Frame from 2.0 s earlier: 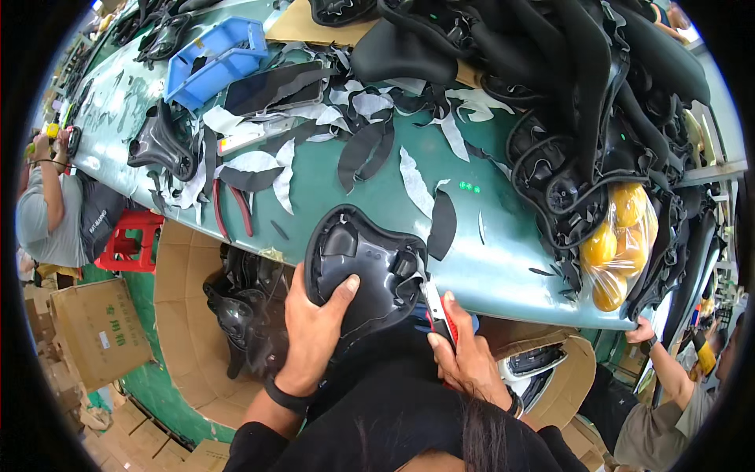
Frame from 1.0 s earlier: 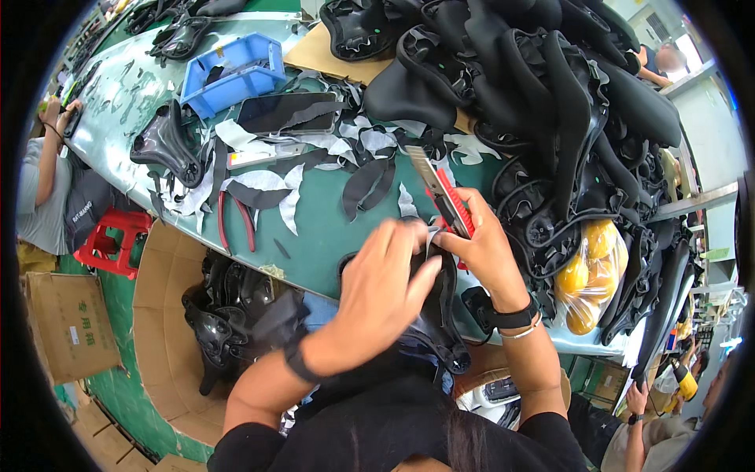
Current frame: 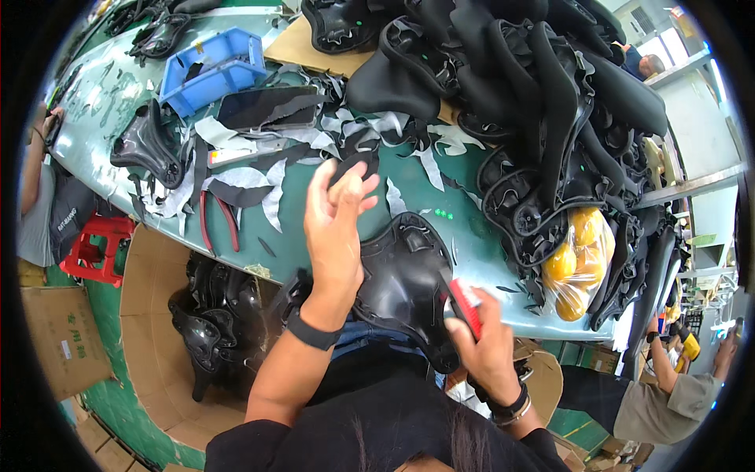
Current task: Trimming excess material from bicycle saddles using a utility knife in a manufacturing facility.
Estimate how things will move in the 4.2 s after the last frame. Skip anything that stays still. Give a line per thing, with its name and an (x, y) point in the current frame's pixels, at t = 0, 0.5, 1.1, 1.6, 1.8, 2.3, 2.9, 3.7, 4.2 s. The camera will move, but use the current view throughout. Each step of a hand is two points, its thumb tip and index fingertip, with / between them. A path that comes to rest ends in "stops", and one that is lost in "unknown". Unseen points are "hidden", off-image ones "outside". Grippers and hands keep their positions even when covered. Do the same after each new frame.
red utility knife: (462, 307) (504, 239) (487, 269) (496, 268) (467, 288) (434, 282) (472, 298) (426, 303) (496, 300)
black bicycle saddle: (403, 283) (251, 100) outside outside outside hidden hidden hidden hidden
black bicycle saddle: (342, 24) (342, 24) outside (330, 165) (372, 248) (386, 255) (375, 246) (380, 252) (398, 251)
left hand: (346, 172)/(350, 167) (183, 84)/(211, 88) (353, 13)/(329, 17) (237, 167)/(252, 148) (316, 220)/(314, 209) (381, 307)/(370, 261) (416, 291)/(411, 284) (362, 312)/(365, 266) (391, 300)/(389, 264)
right hand: (448, 317)/(475, 274) (472, 265)/(493, 234) (466, 282)/(477, 266) (481, 283)/(485, 261) (454, 307)/(461, 284) (444, 313)/(439, 275) (454, 317)/(479, 276) (442, 326)/(421, 294) (471, 329)/(500, 280)

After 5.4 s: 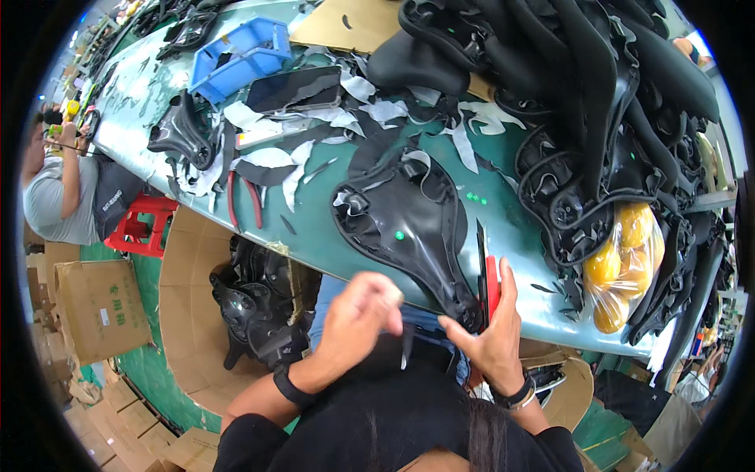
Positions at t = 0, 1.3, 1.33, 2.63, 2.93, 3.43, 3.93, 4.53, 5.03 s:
red utility knife: (487, 281) (408, 241) (405, 235) (465, 305) (464, 309) (447, 291) (446, 279) (481, 268) (443, 281)
black bicycle saddle: (407, 230) (365, 219) (364, 219) (381, 230) (376, 245) (379, 248) stops
left hand: (405, 298)/(397, 292) (385, 235)/(392, 269) (382, 235)/(392, 269) (410, 264)/(407, 258) (407, 256)/(410, 253) (307, 141)/(317, 140) (385, 211)/(375, 190) (387, 222)/(374, 200) (384, 217)/(372, 195)
right hand: (438, 326)/(501, 264) (421, 273)/(441, 224) (418, 267)/(432, 218) (471, 335)/(467, 301) (468, 333)/(473, 296) (439, 317)/(460, 272) (444, 299)/(459, 252) (469, 301)/(484, 252) (447, 317)/(457, 267)

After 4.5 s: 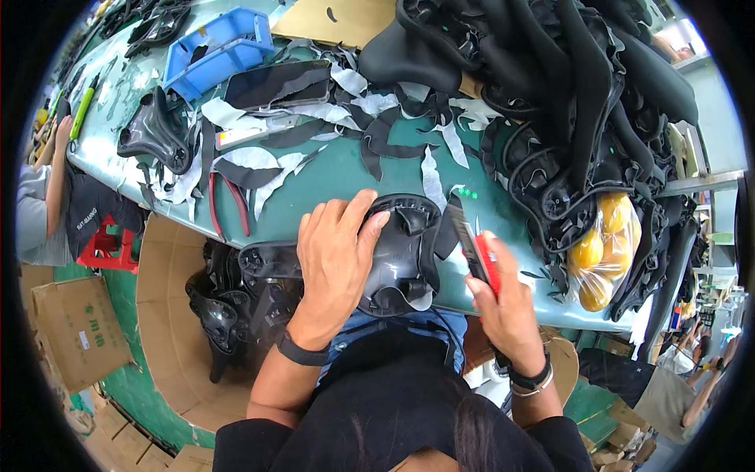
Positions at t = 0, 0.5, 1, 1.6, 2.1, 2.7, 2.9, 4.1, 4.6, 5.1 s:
red utility knife: (478, 257) (440, 273) (418, 223) (470, 245) (472, 298) (457, 318) (455, 342) (487, 198) (472, 257) (459, 232)
black bicycle saddle: (375, 255) (378, 251) (378, 256) (375, 236) (388, 243) (384, 283) (393, 292) (413, 255) (406, 259) (365, 270)
left hand: (383, 220)/(367, 198) (380, 215)/(365, 193) (378, 217)/(363, 197) (432, 258)/(424, 251) (365, 219)/(370, 218) (375, 295)/(353, 270) (380, 311)/(352, 288) (424, 201)/(408, 205) (370, 163)/(376, 190) (326, 185)/(326, 200)
right hand: (469, 290)/(480, 242) (446, 308)/(453, 258) (427, 257)/(443, 201) (455, 278)/(473, 228) (469, 318)/(470, 279) (450, 334)/(461, 294) (449, 365)/(460, 325) (479, 226)/(485, 172) (479, 297)/(471, 243) (427, 274)/(462, 198)

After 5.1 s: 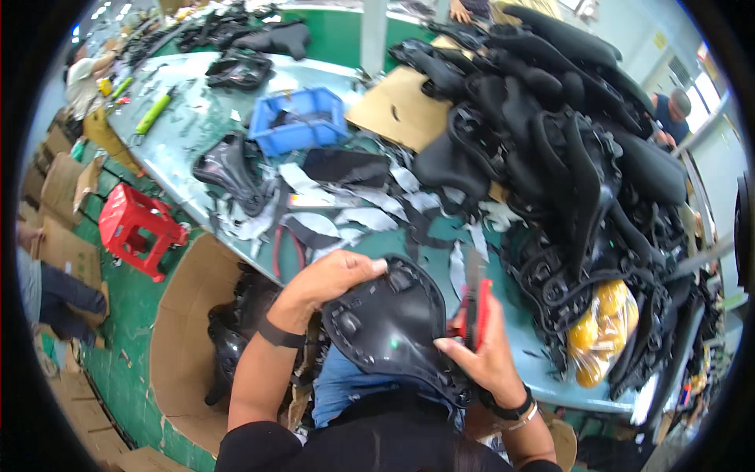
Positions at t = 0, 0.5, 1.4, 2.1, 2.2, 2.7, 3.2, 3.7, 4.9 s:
red utility knife: (474, 309) (518, 317) (494, 343) (474, 367) (487, 374) (456, 345) (499, 359) (454, 367) (458, 374)
black bicycle saddle: (395, 328) (292, 32) hidden hidden hidden hidden hidden hidden hidden
black bicycle saddle: (451, 165) (451, 165) (423, 300) (431, 300) (429, 303) (429, 298) (432, 303) (414, 288) (404, 296)
left hand: (376, 258)/(373, 270) (444, 183)/(445, 138) (395, 254)/(385, 244) (413, 344)/(428, 302) (416, 344)/(428, 302) (401, 346)/(409, 310) (405, 341)/(414, 310) (400, 308)/(375, 271) (431, 328)/(427, 322)
right hand: (444, 339)/(480, 283) (496, 328)/(518, 303) (492, 355)/(502, 330) (486, 396)/(484, 360) (491, 397)/(490, 362) (468, 368)/(460, 337) (497, 389)/(494, 353) (423, 397)/(454, 344) (452, 397)/(462, 364)

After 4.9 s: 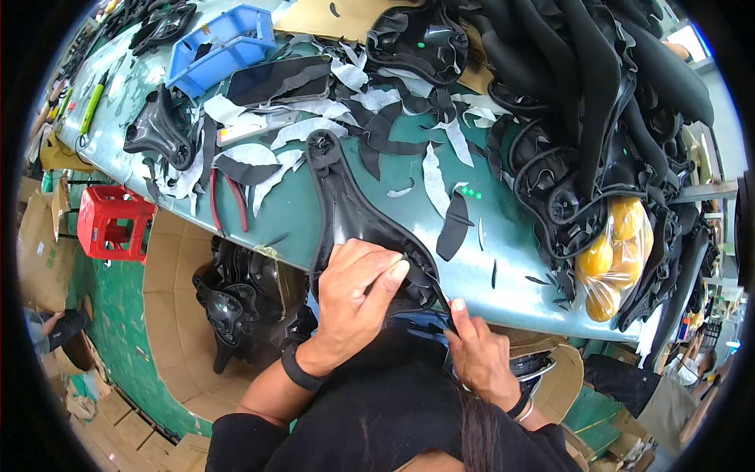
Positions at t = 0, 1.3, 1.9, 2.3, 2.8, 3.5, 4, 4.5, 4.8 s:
red utility knife: (449, 314) (463, 281) (433, 305) (483, 286) (462, 163) (469, 246) (477, 240) (529, 247) (528, 254)
black bicycle saddle: (363, 230) (358, 239) (364, 271) (365, 288) (395, 256) (385, 261) (374, 285) outside outside
left hand: (403, 268)/(398, 260) (343, 249)/(326, 209) (350, 273)/(324, 252) (359, 286)/(322, 259) (429, 284)/(411, 289) (428, 178)/(422, 186) (380, 204)/(363, 194) (263, 5)/(269, 10) (412, 54)/(378, 37)
right hand: (446, 340)/(451, 304) (457, 296)/(458, 256) (425, 330)/(444, 284) (451, 311)/(477, 259) (449, 203)/(460, 161) (477, 290)/(476, 236) (436, 280)/(472, 224) (504, 258)/(524, 225) (504, 263)/(520, 236)

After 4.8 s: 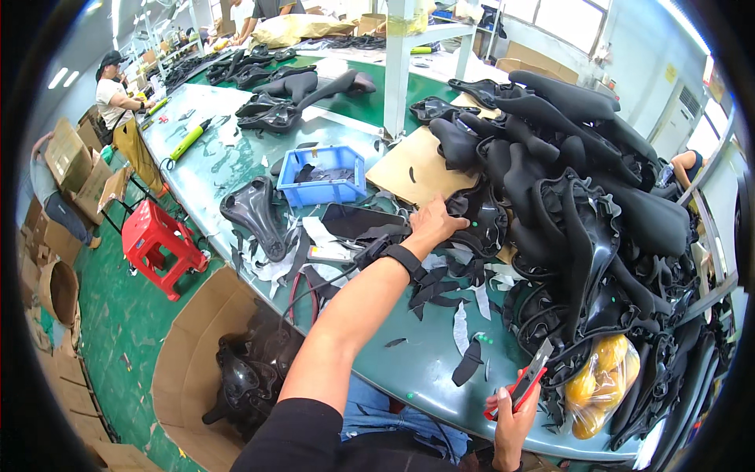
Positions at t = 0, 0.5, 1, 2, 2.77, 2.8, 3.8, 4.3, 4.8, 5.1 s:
red utility knife: (524, 385) (526, 394) (485, 405) (497, 423) (455, 405) (457, 407) (498, 402) (429, 351) (481, 373) (470, 379)
black bicycle saddle: (478, 218) (425, 335) (444, 361) (442, 357) (442, 355) (441, 354) (434, 355) (403, 340) stops
left hand: (463, 224)/(440, 203) (422, 313)/(442, 269) (414, 398)/(430, 368) (448, 420)/(454, 404) (407, 394)/(420, 373) (407, 394)/(420, 373) (400, 352)/(407, 324) (423, 357)/(416, 359) (435, 370)/(425, 369) (434, 368)/(428, 366)
right hand: (503, 391)/(520, 372) (507, 399)/(520, 386) (479, 418)/(495, 389) (464, 437)/(513, 406) (457, 429)/(456, 395) (458, 431)/(453, 397) (468, 411)/(491, 387) (433, 365)/(449, 337) (481, 388)/(484, 355) (476, 398)/(467, 370)

